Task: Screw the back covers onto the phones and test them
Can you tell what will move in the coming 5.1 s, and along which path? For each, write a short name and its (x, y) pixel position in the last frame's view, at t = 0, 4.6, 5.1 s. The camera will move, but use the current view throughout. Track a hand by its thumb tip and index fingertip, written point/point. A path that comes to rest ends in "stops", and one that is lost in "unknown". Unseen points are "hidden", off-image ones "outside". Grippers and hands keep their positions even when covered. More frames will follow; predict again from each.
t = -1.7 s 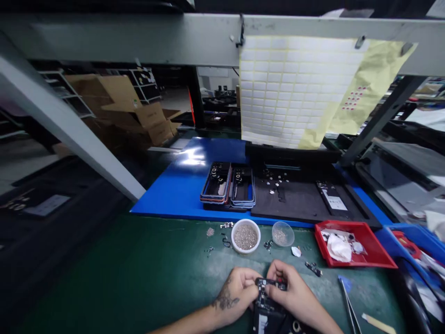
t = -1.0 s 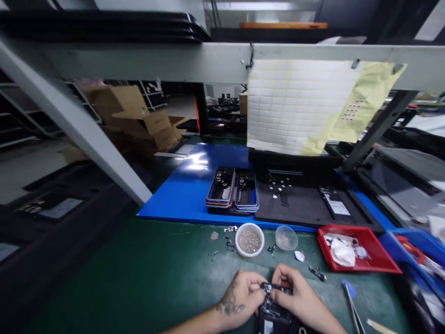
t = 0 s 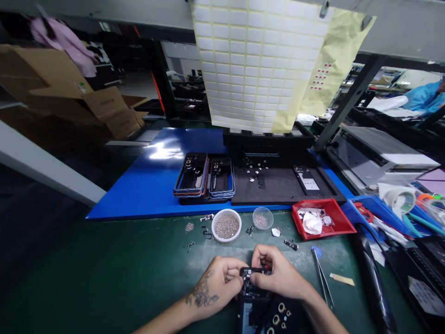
black smartphone: (254, 302) (257, 325) (265, 307)
metal tweezers: (323, 277) (323, 277) (332, 285)
left hand: (246, 282)/(254, 282) (248, 321)/(255, 322) (258, 289)/(262, 277)
right hand: (255, 279)/(257, 272) (265, 322)/(273, 318) (322, 283)/(321, 276)

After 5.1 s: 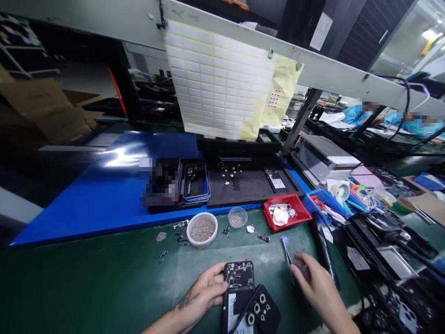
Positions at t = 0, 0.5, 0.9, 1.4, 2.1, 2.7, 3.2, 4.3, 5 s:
black smartphone: (238, 297) (233, 306) (233, 306) (232, 306) (228, 308) (228, 308) (231, 307) (231, 308) (252, 321)
black back cover with camera rings: (254, 320) (254, 320) (241, 326) (244, 314) (253, 305) (246, 309) (230, 308) (229, 309) (251, 331)
left hand: (231, 282)/(236, 272) (226, 280)/(235, 269) (225, 278)/(234, 266) (225, 277)/(234, 266) (224, 277)/(235, 266) (224, 276)/(235, 268) (224, 276)/(235, 267) (225, 279)/(235, 269) unknown
right hand: (286, 264)/(286, 259) (281, 293)/(281, 285) (270, 319)/(269, 319) (269, 282)/(262, 279) (269, 263)/(266, 260) (264, 267)/(263, 265) (246, 262)/(247, 263) (241, 265)/(238, 260) (254, 324)/(252, 321)

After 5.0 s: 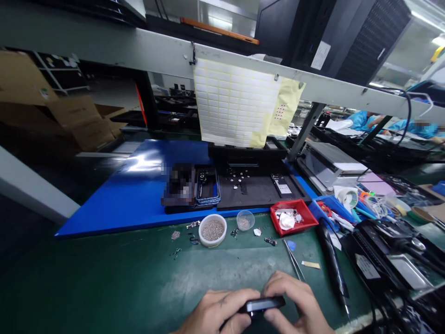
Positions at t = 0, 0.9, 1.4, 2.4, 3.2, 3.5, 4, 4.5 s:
black smartphone: (261, 307) (255, 311) (249, 309) (252, 296) (253, 286) (251, 279) (226, 254) (229, 243)
black back cover with camera rings: (261, 312) (255, 312) (249, 309) (252, 296) (253, 286) (251, 279) (226, 254) (229, 243)
right hand: (264, 310)/(261, 306) (262, 305)/(253, 299) (265, 278)/(261, 289) (267, 278)/(254, 274) (264, 289)/(252, 284) (263, 280)/(251, 277) (239, 266)/(232, 264) (239, 255)/(232, 255)

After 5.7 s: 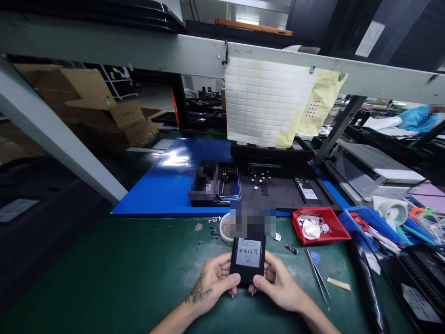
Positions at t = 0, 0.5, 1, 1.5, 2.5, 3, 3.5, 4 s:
black smartphone: (248, 250) (229, 264) (227, 279) (225, 283) (232, 283) (233, 280) (238, 289) (229, 298)
left hand: (242, 276)/(246, 259) (238, 297)/(238, 251) (212, 250)/(251, 269) (214, 248)/(247, 271) (220, 248)/(255, 270) (215, 250)/(245, 254) (215, 250)/(248, 255) (211, 245)/(245, 267)
right hand: (252, 279)/(247, 262) (243, 328)/(235, 282) (258, 264)/(250, 268) (254, 270)/(245, 267) (254, 269)/(244, 264) (252, 259)/(242, 271) (253, 263)/(220, 300) (246, 277)/(215, 307)

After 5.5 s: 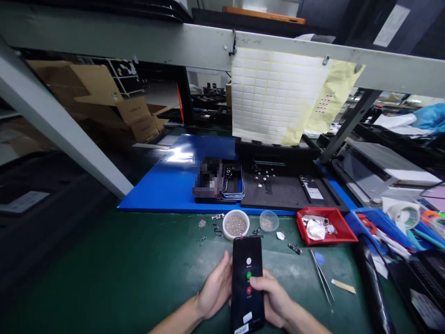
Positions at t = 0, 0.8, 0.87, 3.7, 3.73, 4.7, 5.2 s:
black smartphone: (248, 285) (242, 276) (242, 276) (247, 271) (247, 272) (249, 273) (249, 274)
right hand: (249, 284)/(246, 279) (255, 298)/(241, 266) (255, 295)/(241, 266) (267, 255)/(245, 253) (267, 255)/(246, 253) (268, 254)/(247, 250) (269, 252)/(249, 248)

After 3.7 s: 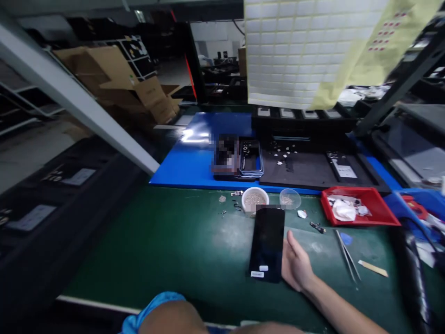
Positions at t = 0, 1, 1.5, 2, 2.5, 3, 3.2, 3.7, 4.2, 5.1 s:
black smartphone: (268, 244) (270, 246) (271, 246) (269, 244) (265, 239) (263, 240) (261, 240) (260, 239) (256, 235) (255, 234)
right hand: (289, 231)/(267, 227) (291, 231)/(268, 225) (291, 229)/(270, 224) (289, 229)/(267, 223) (280, 237)/(264, 233) (274, 268)/(260, 241) (273, 272)/(256, 242) (271, 267)/(257, 243) (267, 257)/(259, 253) (263, 256)/(258, 254)

